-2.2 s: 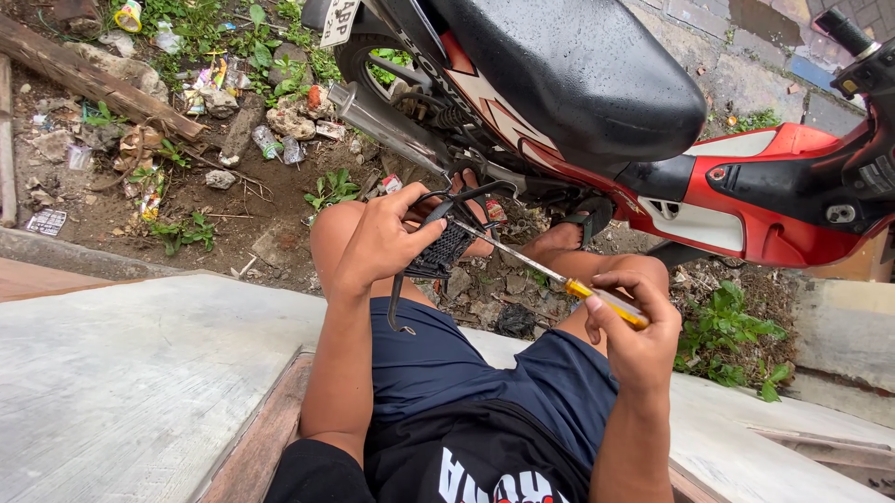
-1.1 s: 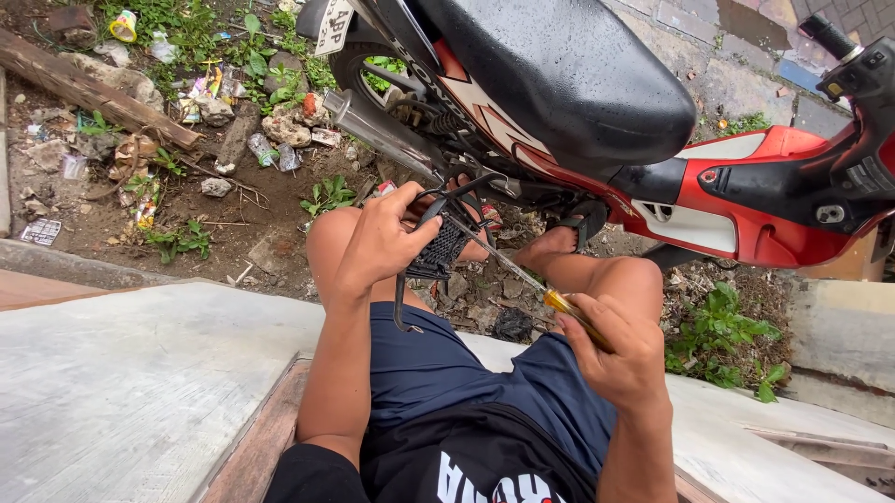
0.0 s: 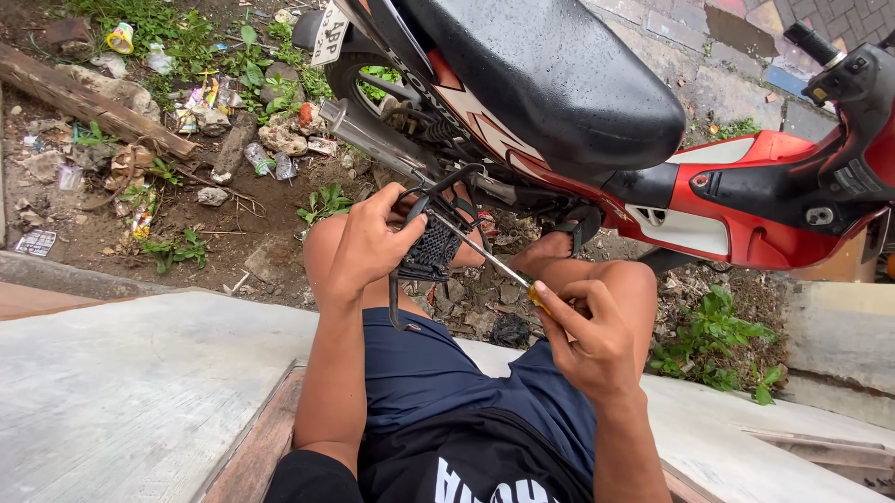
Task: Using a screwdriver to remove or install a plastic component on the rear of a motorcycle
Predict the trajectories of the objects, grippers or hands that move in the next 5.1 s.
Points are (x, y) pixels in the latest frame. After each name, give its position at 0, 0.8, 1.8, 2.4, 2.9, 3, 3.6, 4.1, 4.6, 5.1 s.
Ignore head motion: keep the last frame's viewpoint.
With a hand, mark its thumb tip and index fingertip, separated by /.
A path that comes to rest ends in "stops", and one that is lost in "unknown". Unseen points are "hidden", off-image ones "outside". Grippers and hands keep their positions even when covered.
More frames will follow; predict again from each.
yellow-handled screwdriver: (526, 284) (528, 282) (528, 276) (526, 309) (541, 346) (546, 350) (593, 361) (728, 329) outside outside
black perforated motorcycle rack with metal brackets: (435, 238) (435, 239) (435, 238) (437, 255) (463, 256) (479, 252) (539, 229) (679, 119) (716, 138) (698, 251)
left hand: (422, 218)/(418, 209) (422, 221)/(418, 212) (431, 214)/(423, 208) (443, 235)/(435, 218) (437, 260)/(425, 242) (443, 260)/(428, 248) (461, 261)/(431, 246) (514, 175)/(476, 162) (596, 144)/(564, 125) (640, 227)/(620, 218)
right hand: (541, 302)/(537, 285) (544, 300)/(537, 283) (537, 292)/(540, 267) (534, 327)/(531, 312) (563, 375)/(548, 339) (564, 378)/(543, 341) (625, 385)/(587, 347) (748, 369)/(733, 328) outside outside

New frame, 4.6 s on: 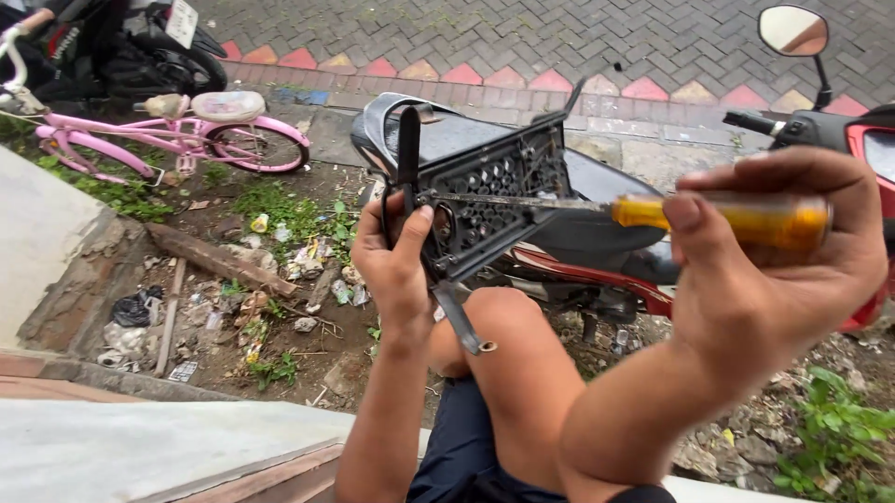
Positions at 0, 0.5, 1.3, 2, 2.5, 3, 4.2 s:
yellow-handled screwdriver: (606, 208) (680, 223) (652, 227) (640, 227) (623, 229) (611, 228) (619, 228)
black perforated motorcycle rack with metal brackets: (498, 196) (605, 283) (554, 294) stops
left hand: (425, 209)/(408, 203) (550, 270)/(536, 266) (512, 294)/(493, 287) (519, 295)/(498, 281) (511, 298)/(488, 285) stops
right hand: (669, 182)/(757, 181) (769, 198)/(792, 151) (747, 197)/(723, 215) (740, 195)/(723, 186) (711, 188)/(700, 184) (701, 189)/(676, 179) (716, 199)/(693, 176)

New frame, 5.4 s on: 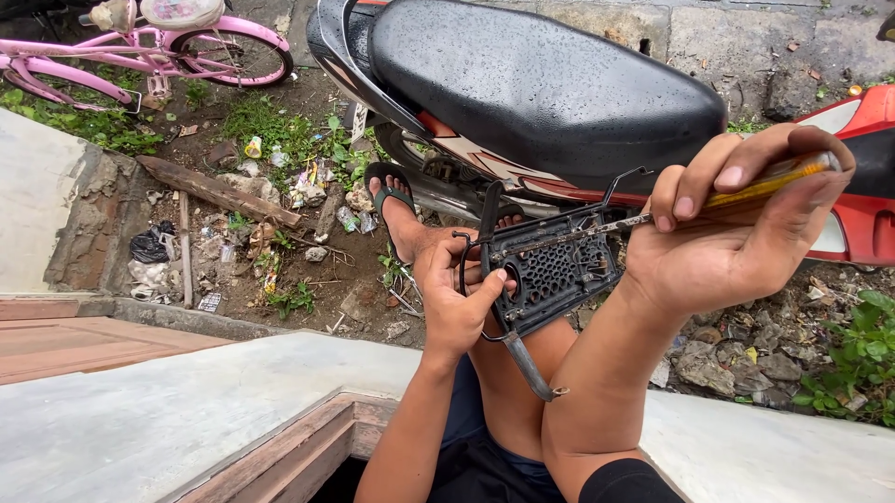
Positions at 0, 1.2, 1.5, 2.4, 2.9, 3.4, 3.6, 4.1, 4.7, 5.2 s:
yellow-handled screwdriver: (645, 218) (645, 215) (635, 215) (631, 209) (621, 216) (596, 208) (592, 203) stops
left hand: (502, 272)/(474, 256) (503, 272)/(475, 255) (502, 272)/(473, 255) (498, 271)/(473, 256) (495, 271)/(466, 258) (487, 267)/(461, 254) stops
right hand: (827, 188)/(785, 145) (811, 164)/(784, 149) (799, 165)/(771, 143) (810, 166)/(801, 131) (796, 163)/(831, 117) (725, 138)/(756, 133) (738, 130)/(752, 103) (709, 117)/(749, 89) (731, 127)/(765, 79) (716, 113)/(763, 116)

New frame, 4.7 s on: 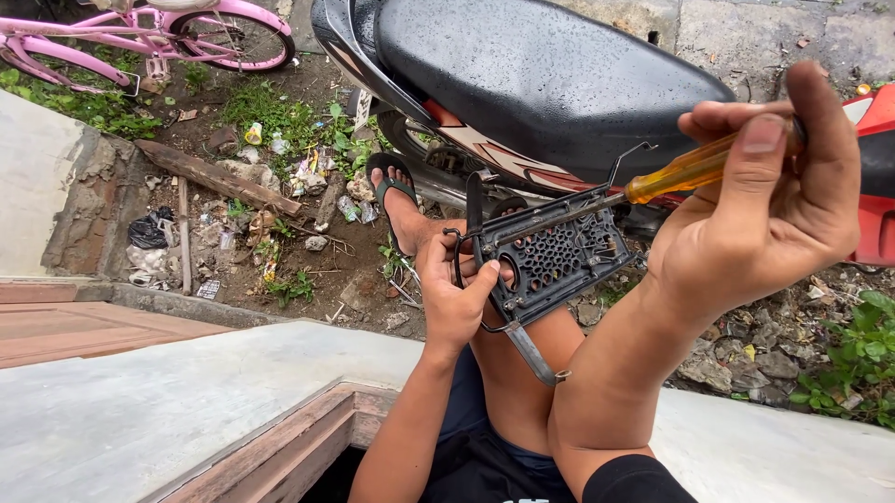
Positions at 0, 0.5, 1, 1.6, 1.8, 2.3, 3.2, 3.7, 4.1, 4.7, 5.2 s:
yellow-handled screwdriver: (621, 197) (619, 194) (610, 188) (608, 184) (607, 195) (605, 187) (621, 196) (617, 195) (611, 186) (613, 188) (643, 195)
right hand: (767, 121)/(806, 71) (752, 105)/(803, 110) (776, 127)/(793, 66) (739, 119)/(790, 58) (720, 111)/(792, 81) (761, 125)/(763, 71) (749, 114)/(793, 76) (766, 117)/(797, 79) (767, 116)/(799, 78) (742, 112)/(788, 80) (778, 118)/(850, 94)

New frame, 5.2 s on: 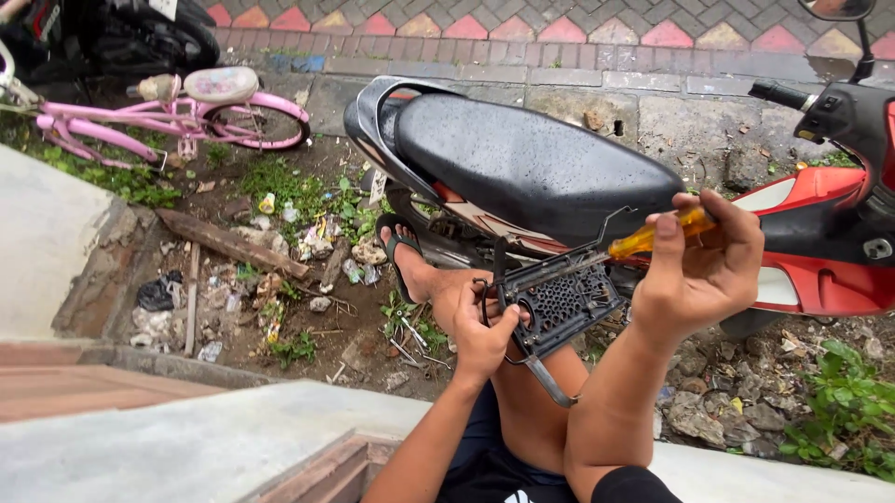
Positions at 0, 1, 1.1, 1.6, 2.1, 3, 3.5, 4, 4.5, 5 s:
yellow-handled screwdriver: (606, 256) (532, 205) (523, 201) (544, 209) (553, 210) (558, 214) (562, 215) (646, 248) (635, 332) (568, 321)
black perforated motorcycle rack with metal brackets: (562, 298) (526, 275) (521, 273) (533, 273) (537, 273) (541, 274) (542, 276) (540, 281) (489, 296) (483, 300)
left hand: (516, 304)/(495, 296) (495, 282)/(479, 260) (492, 280)/(475, 259) (487, 276)/(476, 264) (492, 275)/(481, 263) (496, 277)/(485, 265) (496, 279)/(482, 266) (486, 281)/(475, 273) (406, 267)/(409, 255) (400, 269)/(419, 244)
right hand: (674, 212)/(708, 201) (572, 164)/(601, 136) (565, 160)/(590, 126) (579, 158)/(624, 134) (617, 171)/(647, 131) (605, 171)/(646, 141) (622, 171)/(659, 134) (751, 231)/(761, 227) (711, 294)/(747, 267) (636, 283)/(629, 284)

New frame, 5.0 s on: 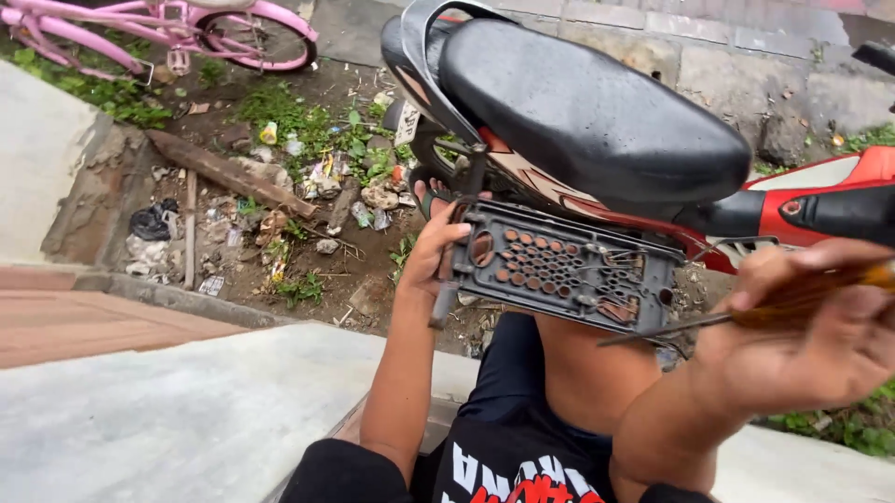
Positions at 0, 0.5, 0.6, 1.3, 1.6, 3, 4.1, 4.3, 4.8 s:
yellow-handled screwdriver: (727, 317) (543, 213) (535, 212) (500, 257) (490, 259) (463, 268) (454, 266) (462, 271) (463, 265)
black perforated motorcycle rack with metal brackets: (562, 268) (580, 281) stops
left hand: (471, 226)/(488, 197) (480, 229)/(508, 196) (482, 223)/(502, 196) (497, 218)/(505, 208) (496, 218)/(501, 209) (492, 218)/(491, 207) stops
right hand: (866, 286)/(824, 281) (614, 137)/(614, 97) (606, 133)/(603, 100) (545, 220)/(567, 183) (530, 224)/(550, 185) (511, 261)/(487, 230) (496, 246)/(479, 218) (490, 276)/(501, 244) (514, 246)/(507, 205)

